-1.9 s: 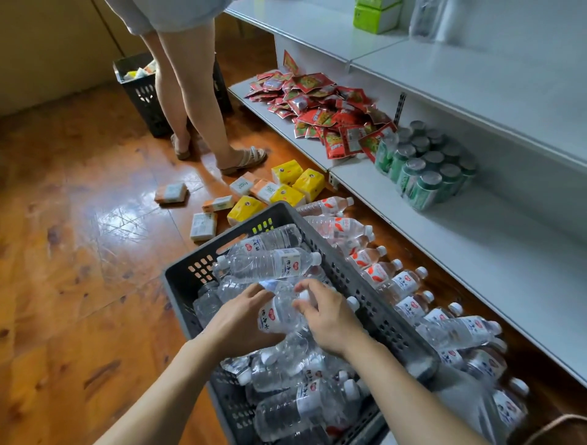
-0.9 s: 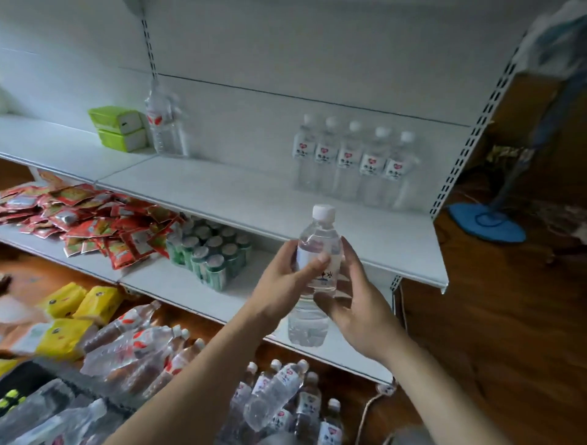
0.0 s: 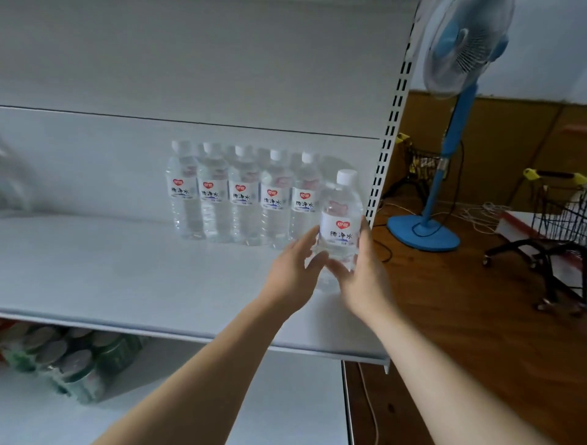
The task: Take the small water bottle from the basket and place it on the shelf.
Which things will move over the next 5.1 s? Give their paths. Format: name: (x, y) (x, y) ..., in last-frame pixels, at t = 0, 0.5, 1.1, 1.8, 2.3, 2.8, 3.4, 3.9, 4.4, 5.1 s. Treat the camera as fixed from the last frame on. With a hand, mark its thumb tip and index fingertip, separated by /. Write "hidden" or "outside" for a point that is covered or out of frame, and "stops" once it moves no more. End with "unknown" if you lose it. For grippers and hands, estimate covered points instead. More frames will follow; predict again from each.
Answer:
small clear water bottle: (338, 231) (335, 205) stops
small clear water bottle: hidden hidden hidden hidden outside hidden outside (82, 259) (153, 215) (171, 197)
left hand: (323, 250)/(321, 225) (310, 242)/(307, 220) (290, 261)/(283, 242) outside outside unknown
right hand: (325, 257)/(353, 215) (328, 227)/(352, 200) (308, 267)/(322, 248) outside outside unknown

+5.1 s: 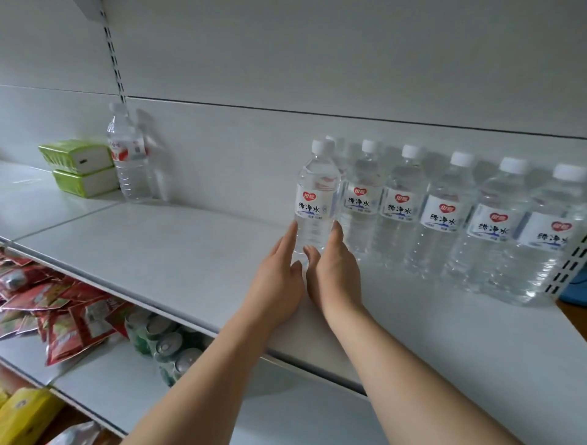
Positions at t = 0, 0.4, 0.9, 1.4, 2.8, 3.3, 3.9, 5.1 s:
small clear water bottle: hidden hidden hidden hidden outside (358, 298) (358, 225) (351, 210)
left hand: (291, 263)/(293, 219) (295, 257)/(293, 222) (159, 433)/(154, 397) unknown
right hand: (310, 245)/(336, 221) (310, 263)/(332, 240) outside/(166, 430) unknown

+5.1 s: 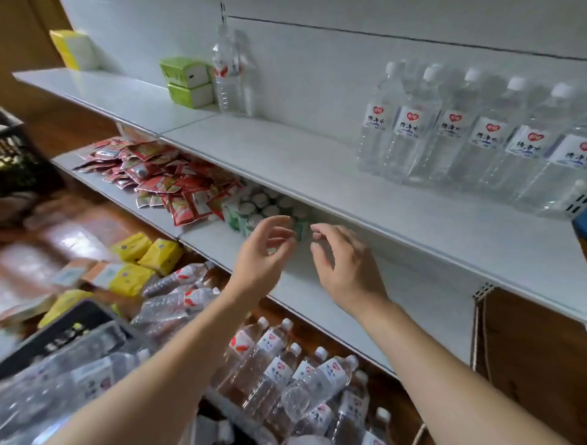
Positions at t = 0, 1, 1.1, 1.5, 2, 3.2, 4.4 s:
small clear water bottle: hidden outside outside outside (300, 308) (449, 141) (447, 130)
left hand: (294, 240)/(293, 220) outside outside (168, 424)/(185, 396) (305, 281)/(304, 259) (405, 179)/(402, 146) (242, 308)/(246, 307)
right hand: (317, 245)/(314, 229) outside outside (185, 361)/(192, 343) (305, 318)/(334, 246) (427, 170)/(467, 141) (255, 319)/(254, 294)

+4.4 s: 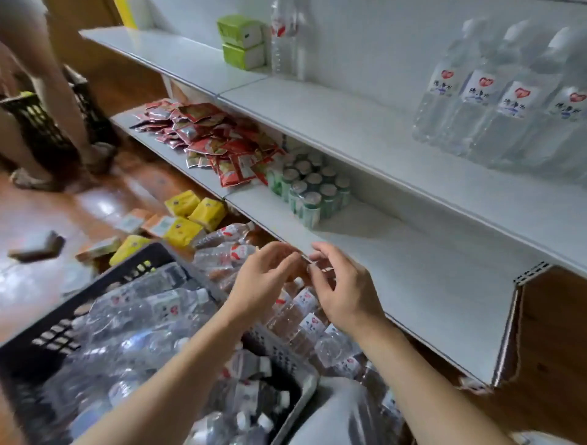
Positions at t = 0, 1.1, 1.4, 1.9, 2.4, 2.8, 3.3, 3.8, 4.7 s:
small clear water bottle: hidden (128, 380) (131, 381) (194, 353) (359, 255) (532, 165) (577, 133) (567, 115) (573, 112)
left hand: (301, 255)/(303, 255) (116, 393)/(121, 348) (121, 396)/(123, 351) (220, 379)/(213, 328) (340, 243)/(357, 252) (498, 161)/(502, 160) (533, 155)/(543, 127) (510, 155)/(502, 131) (331, 214)/(329, 199)
right hand: (311, 266)/(310, 245) (164, 370)/(168, 357) (150, 389)/(161, 372) (217, 298)/(225, 299) (368, 269)/(390, 218) (472, 219)/(547, 157) (518, 178)/outside (522, 159)/(582, 124) (344, 222)/(347, 199)

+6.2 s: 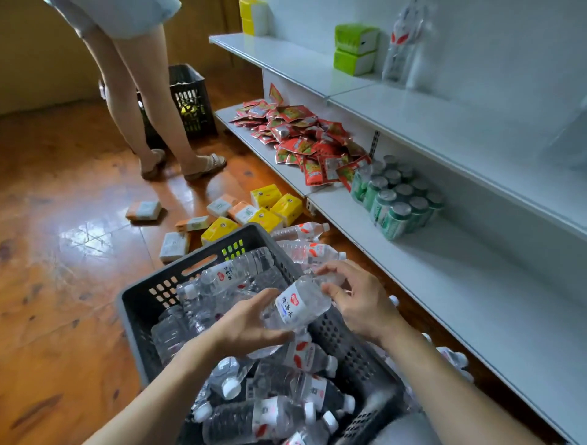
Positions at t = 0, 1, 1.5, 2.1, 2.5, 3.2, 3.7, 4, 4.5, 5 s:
small clear water bottle: (293, 307) outside outside outside outside stops
small clear water bottle: (227, 374) hidden hidden hidden hidden hidden (219, 349) (219, 350) (286, 308) (489, 245)
left hand: (294, 335)/(286, 294) outside outside outside outside (311, 255)/(315, 259) (195, 341)/(206, 320) (190, 353)/(207, 324) (300, 334)/(288, 286) (470, 229)/(462, 249)
right hand: (322, 285)/(315, 275) outside outside outside outside (329, 278)/(330, 257) (234, 367)/(246, 346) (228, 368)/(240, 349) (321, 268)/(334, 294) (506, 247)/(527, 210)

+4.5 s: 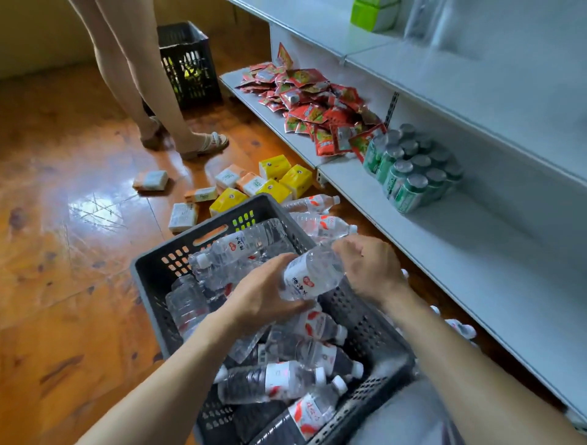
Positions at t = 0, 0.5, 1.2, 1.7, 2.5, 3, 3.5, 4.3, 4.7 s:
small clear water bottle: (303, 278) (524, 215) outside outside outside hidden hidden hidden hidden
small clear water bottle: (190, 310) (190, 310) (190, 310) (190, 310) (190, 310) (190, 310) (201, 321) (265, 306) (356, 248)
left hand: (316, 303)/(302, 257) (508, 198)/(493, 220) outside outside outside (398, 215)/(400, 211) (205, 295)/(218, 295) (271, 329)/(258, 289) (374, 260)/(363, 239)
right hand: (338, 239)/(351, 266) (547, 217)/(577, 177) outside outside outside (416, 239)/(413, 218) (240, 332)/(246, 312) (278, 278)/(286, 283) (396, 200)/(394, 199)

